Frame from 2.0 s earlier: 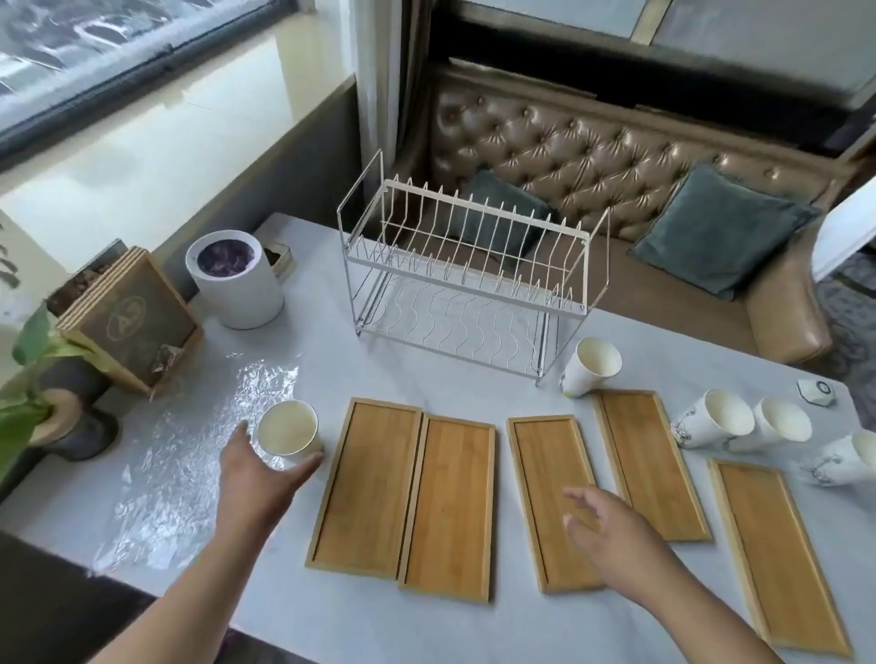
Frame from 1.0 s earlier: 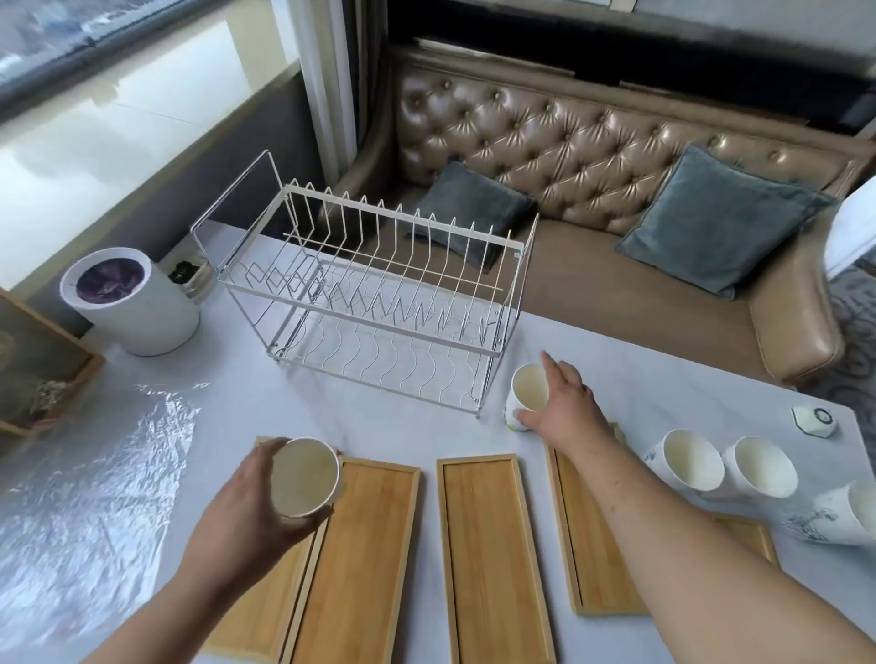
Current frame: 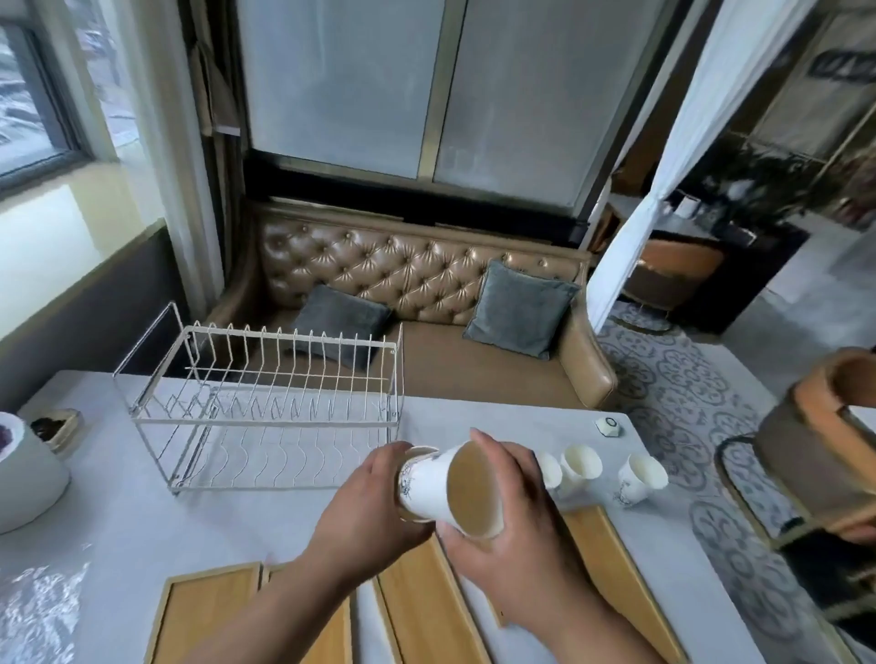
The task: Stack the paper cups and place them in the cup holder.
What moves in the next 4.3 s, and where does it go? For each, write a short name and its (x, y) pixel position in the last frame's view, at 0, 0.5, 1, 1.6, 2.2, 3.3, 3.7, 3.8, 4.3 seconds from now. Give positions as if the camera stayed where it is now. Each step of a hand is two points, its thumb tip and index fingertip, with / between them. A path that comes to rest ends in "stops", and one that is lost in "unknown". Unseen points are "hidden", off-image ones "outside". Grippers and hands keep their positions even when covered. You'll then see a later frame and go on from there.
white paper cup: (413, 485) (524, 475) (538, 453) (502, 462) (547, 436) (545, 438) (541, 440) (561, 436) (621, 435)
white paper cup: (452, 489) (535, 458) (538, 440) (503, 451) (542, 425) hidden hidden hidden hidden
white paper cup: (547, 474) (547, 474) (532, 477) (512, 474) (552, 426) (490, 447) (488, 439) (496, 439) hidden
white paper cup: (578, 468) (578, 468) (578, 468) (578, 468) hidden (563, 444) (607, 385) (612, 404) (601, 425)
left hand: (438, 524)/(422, 451) (553, 492)/(546, 431) (562, 474)/(534, 415) (528, 483)/(497, 427) (573, 456)/(553, 402) (570, 454)/(544, 402) (565, 455)/(537, 406) (582, 452)/(556, 403) (645, 452)/(641, 397)
right hand: (442, 529)/(470, 429) (530, 503)/(543, 432) (577, 435)/(578, 411) (542, 476)/(538, 433) (628, 434)/(634, 369) (575, 438)/(577, 404) (661, 398)/(664, 348) (663, 411)/(660, 361) (643, 434)/(636, 383)

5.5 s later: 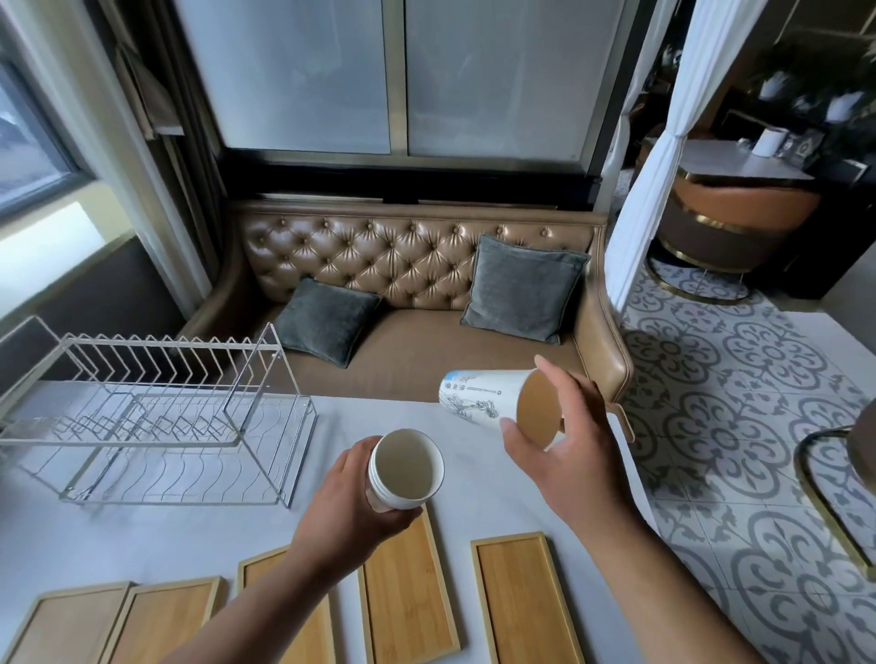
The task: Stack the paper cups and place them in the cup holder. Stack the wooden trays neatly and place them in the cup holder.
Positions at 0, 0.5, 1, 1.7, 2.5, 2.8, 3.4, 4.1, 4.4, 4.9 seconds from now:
white paper cup: (387, 493) (296, 493) (264, 540) (196, 573) (144, 368) (196, 380) stops
white paper cup: (502, 403) (266, 487) (215, 543) (196, 562) (99, 331) (163, 335) stops
left hand: (415, 509)/(389, 442) (302, 522)/(293, 438) (247, 595)/(244, 506) (194, 632)/(181, 528) (126, 402)/(122, 357) (124, 413)/(145, 405) (124, 417)/(139, 418) (93, 442)/(111, 397) (138, 554)/(158, 489) outside/(378, 580)
right hand: (503, 426)/(535, 361) (249, 523)/(269, 415) (147, 614)/(199, 471) (112, 643)/(186, 488) (67, 360)/(116, 290) (133, 358)/(181, 305) (134, 371)/(171, 309) (129, 420)/(173, 350) (229, 541)/(281, 466) outside/(550, 634)

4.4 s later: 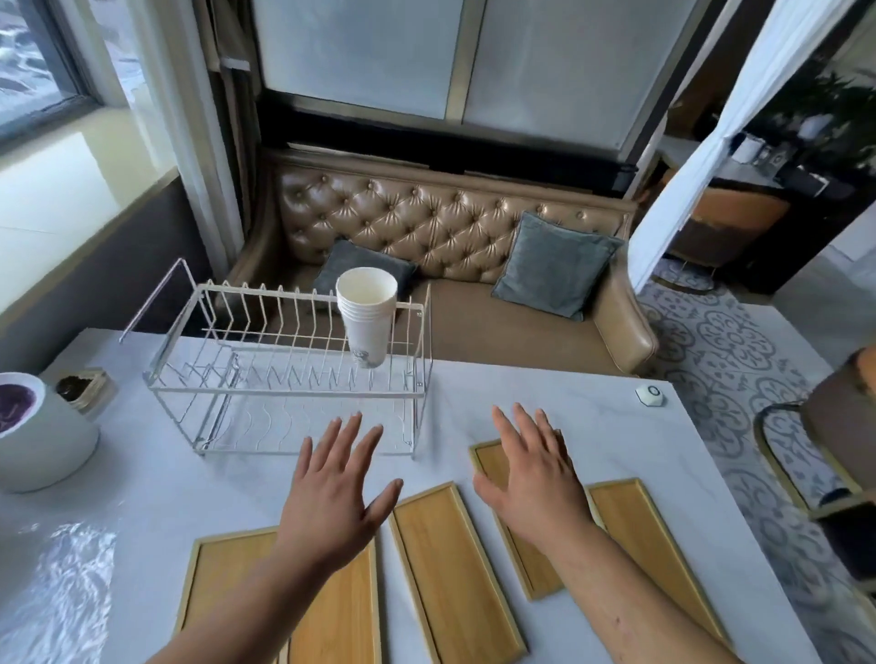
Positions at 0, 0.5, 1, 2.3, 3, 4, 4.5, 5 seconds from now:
rectangular wooden tray: (650, 555) (650, 555) (650, 555) outside outside outside outside hidden
rectangular wooden tray: (521, 527) (521, 527) (521, 527) (521, 527) (521, 527) (601, 486) (644, 657) outside
left hand: (404, 485)/(383, 431) (612, 573)/(566, 511) (663, 582)/(632, 528) (565, 647)/outside (537, 524)/(512, 473) (562, 425)/(551, 452) (575, 624)/(557, 662) (574, 644)/outside
right hand: (486, 474)/(507, 411) (699, 605)/(710, 547) (684, 641)/(696, 594) (719, 661)/outside (609, 576)/(600, 574) (673, 529)/(665, 541) (729, 642)/outside outside

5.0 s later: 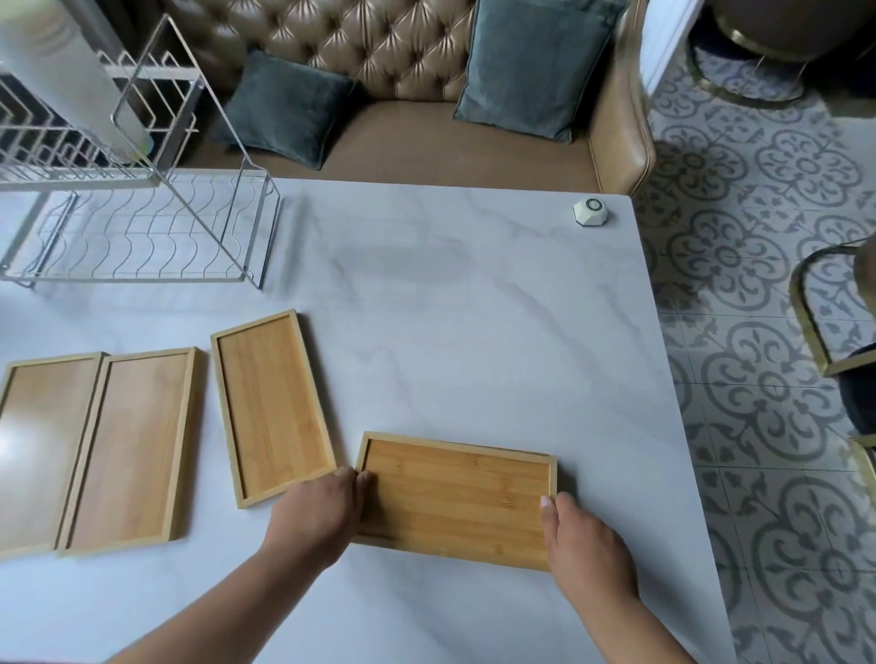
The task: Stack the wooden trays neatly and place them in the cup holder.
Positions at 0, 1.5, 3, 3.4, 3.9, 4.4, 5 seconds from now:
rectangular wooden tray: (456, 500) (407, 501) hidden hidden hidden hidden hidden
rectangular wooden tray: (274, 407) (242, 417) (445, 492) (467, 499) (454, 489) (415, 444) (339, 455)
left hand: (364, 467)/(346, 498) (236, 498)/(241, 529) (341, 458)/(324, 493) (357, 459)/(343, 487) (345, 451)/(355, 482) (318, 411)/(319, 454) (67, 548)/(69, 601)
right hand: (546, 495)/(555, 514) (328, 392)/(343, 370) (544, 484)/(567, 513) (554, 489)/(569, 514) (544, 472)/(541, 507) (515, 428)/(509, 434) (227, 419)/(222, 376)

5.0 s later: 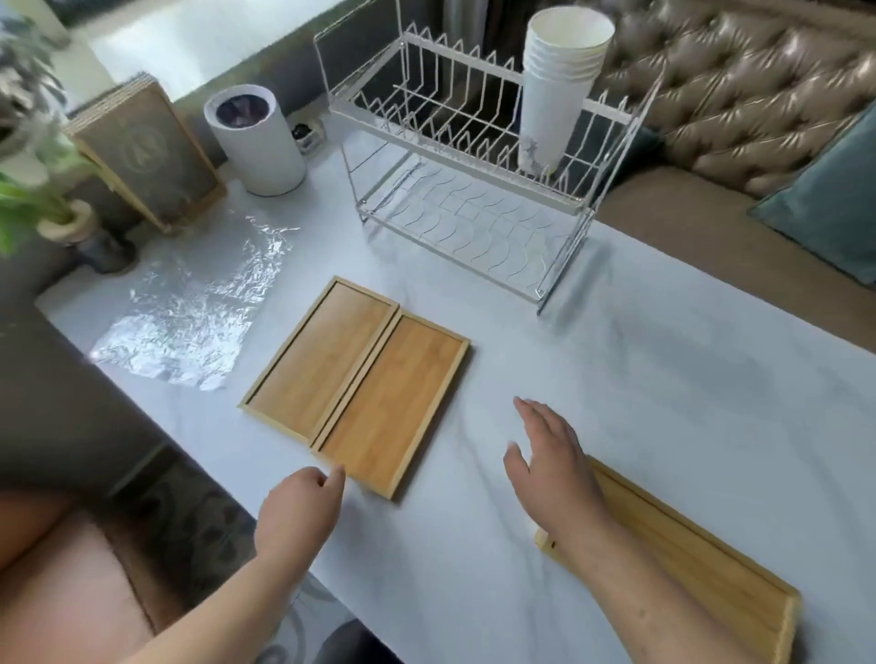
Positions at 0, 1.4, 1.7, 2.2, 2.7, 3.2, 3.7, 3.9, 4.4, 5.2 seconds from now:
rectangular wooden tray: (393, 403) (578, 491) (621, 570) (623, 555) (609, 550) (604, 543) (620, 556) stops
rectangular wooden tray: (322, 359) (322, 359) (322, 359) (322, 359) (322, 359) (322, 359) (322, 359) (322, 359) (322, 359) (412, 382)
left hand: (333, 461)/(319, 506) (499, 437)/(480, 472) (566, 486)/(545, 518) (590, 487)/(568, 508) (588, 482)/(573, 516) (590, 482)/(575, 515) (483, 472)/(453, 429) (413, 456)/(389, 412) (285, 406)/(235, 385) (334, 373)/(323, 374)
right hand: (507, 438)/(513, 394) (730, 532)/(735, 550) (798, 654)/outside (808, 643)/outside (796, 641)/outside (791, 641)/outside (694, 541)/(736, 494) (567, 469)/(590, 413) (368, 342)/(384, 297) (512, 361)/(511, 369)

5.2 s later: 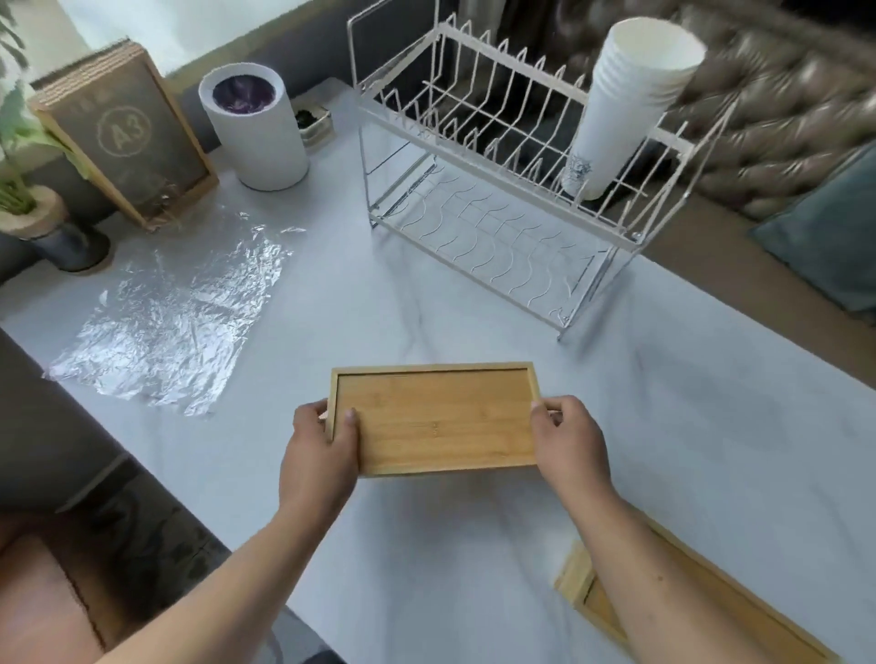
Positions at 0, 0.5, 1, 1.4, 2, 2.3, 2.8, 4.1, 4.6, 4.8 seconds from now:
rectangular wooden tray: hidden hidden hidden hidden hidden hidden (762, 546) (743, 563) stops
rectangular wooden tray: hidden hidden hidden hidden hidden hidden (757, 558) (738, 581) (730, 574) (733, 576)
rectangular wooden tray: hidden hidden hidden hidden hidden hidden (758, 571) (733, 599) (725, 592) (728, 594)
rectangular wooden tray: (712, 602) (712, 602) hidden hidden hidden hidden (739, 574) (715, 612) (706, 603) (709, 605)
rectangular wooden tray: (434, 418) (682, 586) (716, 653) (712, 642) (703, 624) (723, 638) (715, 635) (706, 631) (697, 621) (699, 623)
left hand: (351, 408)/(335, 406) (585, 485)/(565, 519) (634, 540)/(610, 566) (632, 535)/(604, 562) (707, 566)/(661, 558) (740, 619)/(686, 592) (669, 587)/(663, 530) (623, 585)/(642, 504) (614, 590)/(630, 475) (615, 579)/(633, 500)
right hand: (549, 402)/(546, 410) (847, 641)/outside outside outside outside outside outside/(827, 638) outside/(845, 654) outside/(827, 648) outside/(835, 638)

